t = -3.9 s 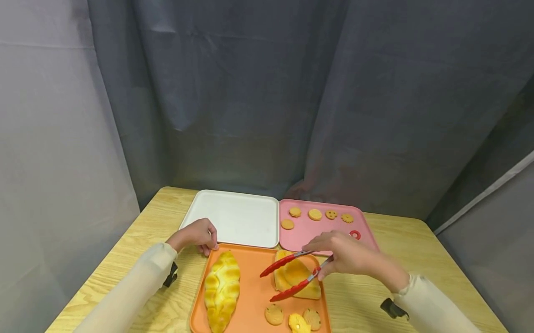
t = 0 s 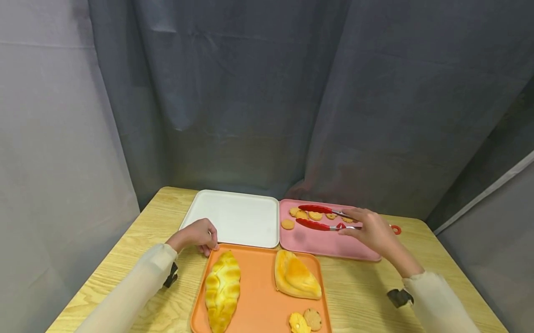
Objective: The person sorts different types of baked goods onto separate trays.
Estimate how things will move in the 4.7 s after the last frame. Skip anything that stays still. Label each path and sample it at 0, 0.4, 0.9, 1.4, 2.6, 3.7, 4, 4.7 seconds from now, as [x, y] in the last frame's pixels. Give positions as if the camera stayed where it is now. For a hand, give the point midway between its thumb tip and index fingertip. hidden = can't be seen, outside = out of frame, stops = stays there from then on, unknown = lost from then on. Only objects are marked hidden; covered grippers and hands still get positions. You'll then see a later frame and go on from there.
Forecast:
red kitchen tongs: [335, 220] [337, 224] [333, 227] [332, 228] [331, 271] [313, 289] [320, 286] [320, 286]
round cookie: [302, 216] [308, 221] [305, 226] stops
fish-shaped yellow biscuit: [299, 324] [299, 324] [299, 324] [299, 324] [299, 324] [290, 308] stops
right hand: [346, 221] [348, 225] [342, 228] [342, 229] [343, 267] [324, 283] [331, 280] [330, 283]

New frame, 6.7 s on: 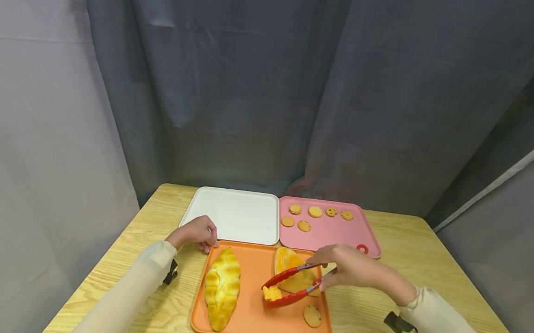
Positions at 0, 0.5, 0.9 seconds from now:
red kitchen tongs: [307, 278] [325, 244] [350, 228]
fish-shaped yellow biscuit: [272, 293] [286, 250] [315, 227]
right hand: [318, 274] [335, 244] [363, 229]

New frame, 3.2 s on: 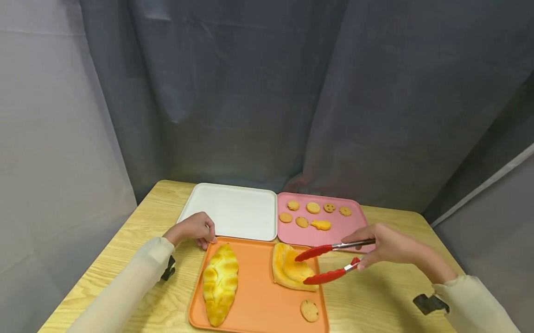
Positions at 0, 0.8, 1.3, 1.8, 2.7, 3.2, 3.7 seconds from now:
red kitchen tongs: [339, 259] [337, 286] [335, 286] [335, 284] [339, 288] [367, 222] [372, 230]
round chocolate chip cookie: [310, 311] [309, 310] [301, 301] [301, 298] [305, 301] [332, 213] [345, 223]
right hand: [355, 252] [349, 278] [347, 278] [347, 278] [355, 279] [381, 226] [385, 232]

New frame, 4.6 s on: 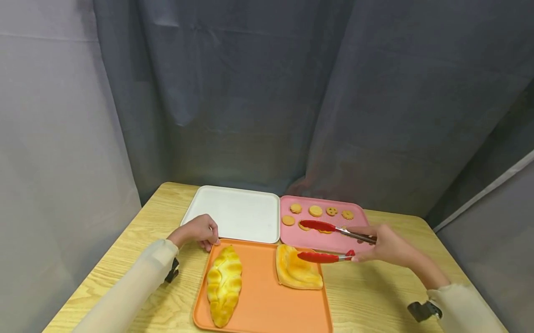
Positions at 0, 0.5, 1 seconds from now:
red kitchen tongs: [342, 243] [336, 265] [333, 258]
right hand: [353, 241] [347, 260] [345, 254]

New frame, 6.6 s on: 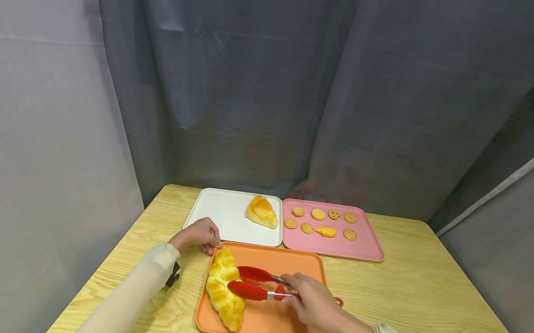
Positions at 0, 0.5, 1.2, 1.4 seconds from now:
red kitchen tongs: [274, 288] [286, 278] [299, 263] [306, 251]
large yellow croissant: [224, 289] [241, 280] [255, 260] [261, 245]
right hand: [287, 285] [302, 279] [315, 265] [320, 253]

